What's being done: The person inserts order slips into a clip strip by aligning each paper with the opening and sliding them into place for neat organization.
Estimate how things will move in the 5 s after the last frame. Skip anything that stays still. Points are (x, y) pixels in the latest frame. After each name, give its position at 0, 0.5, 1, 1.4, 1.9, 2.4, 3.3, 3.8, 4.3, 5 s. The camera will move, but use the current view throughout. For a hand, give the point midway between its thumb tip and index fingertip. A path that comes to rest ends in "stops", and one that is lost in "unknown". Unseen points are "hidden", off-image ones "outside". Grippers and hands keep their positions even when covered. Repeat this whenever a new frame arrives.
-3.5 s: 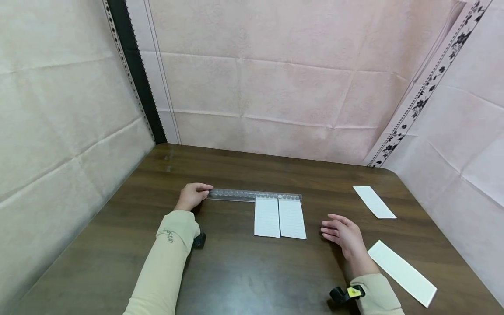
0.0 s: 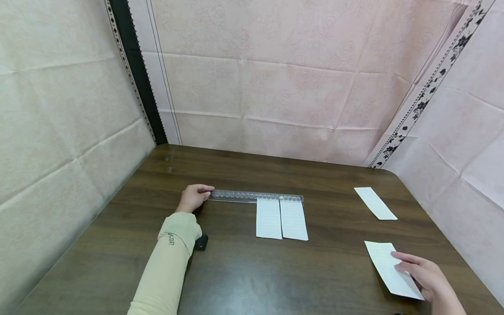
white lined order slip: (392, 270) (381, 257) (369, 244) (360, 233) (349, 226) (341, 221) (329, 217) (320, 216) (311, 215) (299, 216)
right hand: (388, 259) (384, 252) (369, 243) (361, 235) (350, 229) (343, 223) (329, 215) (323, 216) (314, 216) (303, 214)

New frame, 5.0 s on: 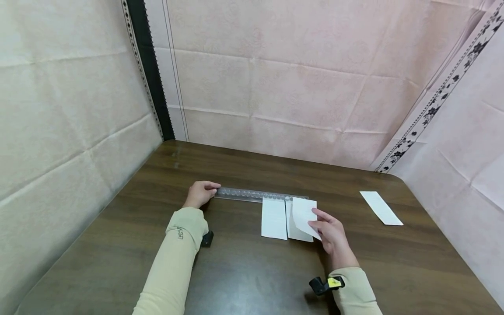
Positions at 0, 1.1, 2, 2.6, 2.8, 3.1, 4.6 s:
white lined order slip: (305, 217) (283, 213) (266, 212) (254, 212) (250, 212) (246, 211) (226, 209)
right hand: (308, 216) (287, 211) (270, 210) (258, 208) (255, 208) (250, 207) (229, 208)

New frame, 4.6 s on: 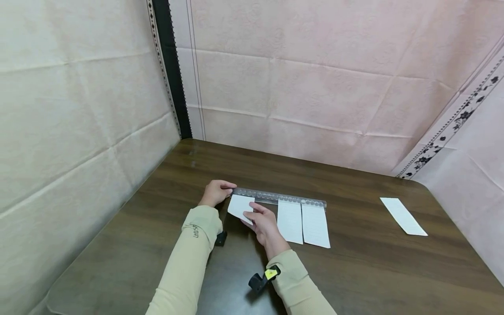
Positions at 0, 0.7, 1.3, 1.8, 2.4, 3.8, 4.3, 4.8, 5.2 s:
white lined order slip: (241, 209) (239, 206) (246, 206) (252, 207) (259, 208) (262, 217) stops
right hand: (244, 208) (244, 205) (249, 206) (256, 207) (264, 209) (286, 207) (307, 205) (323, 207) (336, 208)

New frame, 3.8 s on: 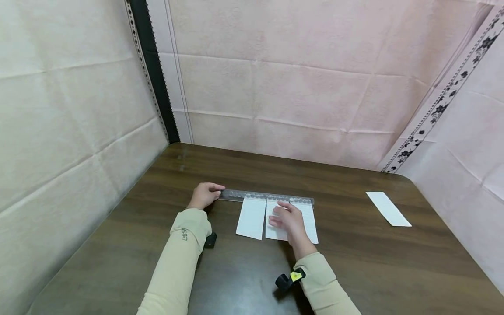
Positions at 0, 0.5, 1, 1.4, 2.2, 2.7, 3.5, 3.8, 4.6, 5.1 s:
right hand: (275, 206) (295, 203) (310, 204) (323, 204) (352, 207) (367, 211) (386, 214) (394, 216) (400, 215) (400, 218)

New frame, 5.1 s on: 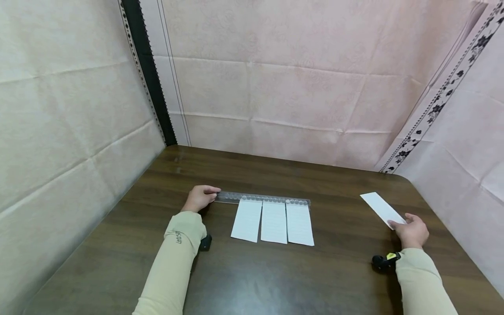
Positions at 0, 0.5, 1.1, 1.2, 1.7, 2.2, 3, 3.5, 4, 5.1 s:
white lined order slip: (384, 211) (380, 211) (383, 210) (385, 209) (391, 219) (381, 213) (345, 202) (326, 196) (307, 193) (269, 191)
right hand: (398, 219) (391, 219) (392, 226) (392, 226) (381, 222) (375, 220) (343, 208) (325, 202) (306, 199) (269, 196)

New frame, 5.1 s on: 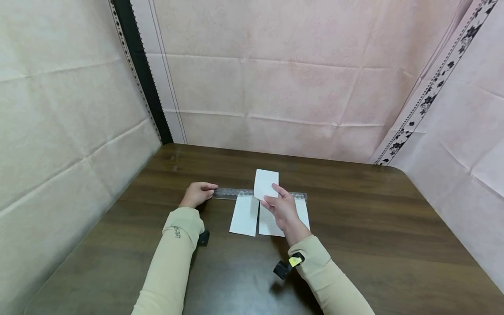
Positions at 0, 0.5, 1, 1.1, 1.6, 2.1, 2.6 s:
white lined order slip: (265, 186) (238, 199) (222, 210) stops
right hand: (266, 191) (238, 204) (223, 216) (222, 217) (221, 213) (225, 210) (237, 212)

